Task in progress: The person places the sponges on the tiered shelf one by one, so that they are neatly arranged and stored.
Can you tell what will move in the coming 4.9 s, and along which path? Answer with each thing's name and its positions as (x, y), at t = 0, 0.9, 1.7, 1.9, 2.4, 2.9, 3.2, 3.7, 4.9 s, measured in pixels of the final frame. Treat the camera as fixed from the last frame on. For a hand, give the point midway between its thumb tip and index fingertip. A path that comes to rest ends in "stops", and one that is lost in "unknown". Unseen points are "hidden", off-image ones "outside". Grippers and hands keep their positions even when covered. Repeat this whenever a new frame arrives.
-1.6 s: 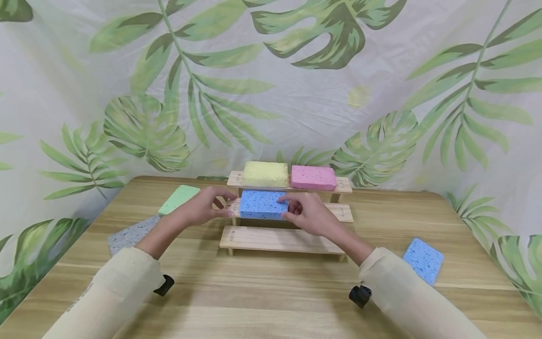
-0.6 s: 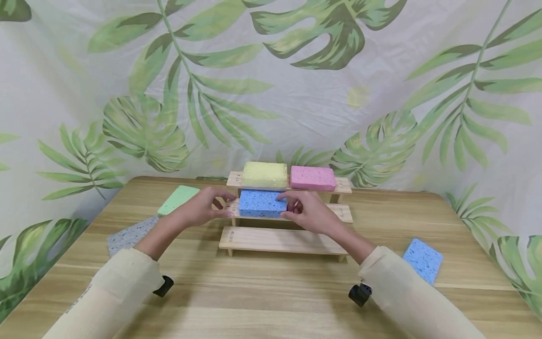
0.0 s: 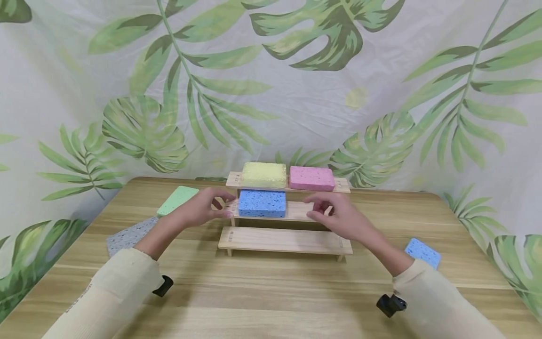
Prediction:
blue speckled sponge: (423, 254) (423, 254) (423, 254) (423, 254) (417, 263) (403, 246) (397, 242) (398, 239) (384, 222)
right hand: (295, 209) (348, 217) (385, 229) (396, 234) (408, 247) (401, 239) (394, 241) (393, 241) (381, 228)

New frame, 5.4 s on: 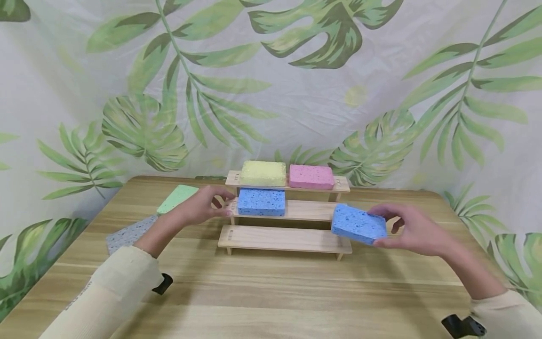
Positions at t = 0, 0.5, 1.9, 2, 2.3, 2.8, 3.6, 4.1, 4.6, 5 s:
blue speckled sponge: (359, 224) (341, 219) (311, 209) stops
right hand: (358, 228) (342, 223) (313, 213) (313, 213) (313, 214) (314, 212) (314, 209) (314, 209) (333, 209) (331, 212)

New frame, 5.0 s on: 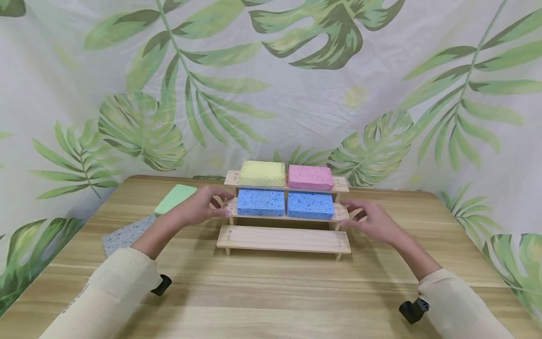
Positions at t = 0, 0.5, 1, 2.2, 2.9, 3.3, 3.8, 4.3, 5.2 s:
gray speckled sponge: (129, 235) (129, 235) (129, 235) (129, 235) (138, 239) (142, 240) (161, 237) (176, 234) (197, 231)
left hand: (224, 205) (224, 205) (224, 204) (152, 216) (136, 234) (140, 238) (160, 234) (173, 231) (188, 232)

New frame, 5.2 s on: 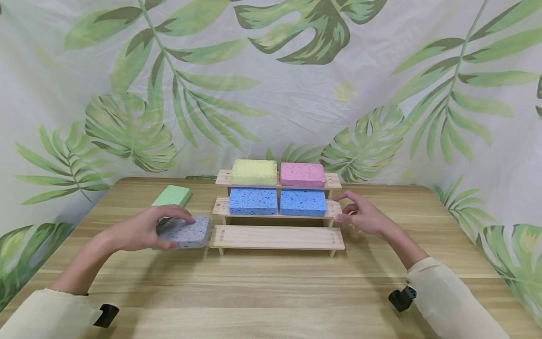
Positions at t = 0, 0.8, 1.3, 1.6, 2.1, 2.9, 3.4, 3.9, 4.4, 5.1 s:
gray speckled sponge: (183, 233) (198, 232) (210, 231) (213, 233) (222, 236) (242, 237) (255, 239) (269, 240) (282, 241) (294, 240)
left hand: (179, 233) (192, 230) (203, 231) (205, 231) (214, 236) (230, 238) (240, 239) (254, 238) (264, 241) (275, 242)

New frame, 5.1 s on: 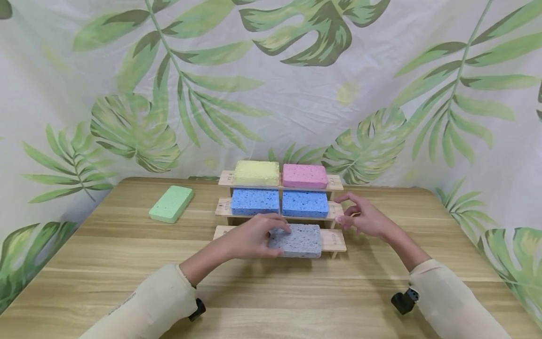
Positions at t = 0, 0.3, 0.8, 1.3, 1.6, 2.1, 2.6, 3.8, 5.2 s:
gray speckled sponge: (296, 240) (299, 239) (300, 240) (300, 240) (300, 240) (303, 237) stops
left hand: (277, 242) (281, 242) (281, 243) (270, 239) (269, 242) (274, 238) (275, 237) (276, 235) (201, 213)

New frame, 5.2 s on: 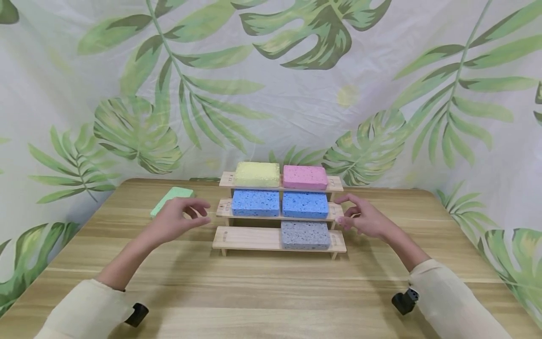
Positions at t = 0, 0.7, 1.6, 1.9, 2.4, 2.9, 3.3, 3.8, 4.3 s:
green sponge: (172, 199) (172, 199) (174, 204) (173, 207) (175, 208) (181, 207) (187, 205) (192, 203) (185, 197)
left hand: (203, 214) (168, 207) (161, 212) (158, 215) (159, 214) (165, 211) (168, 209) (171, 206) (163, 202)

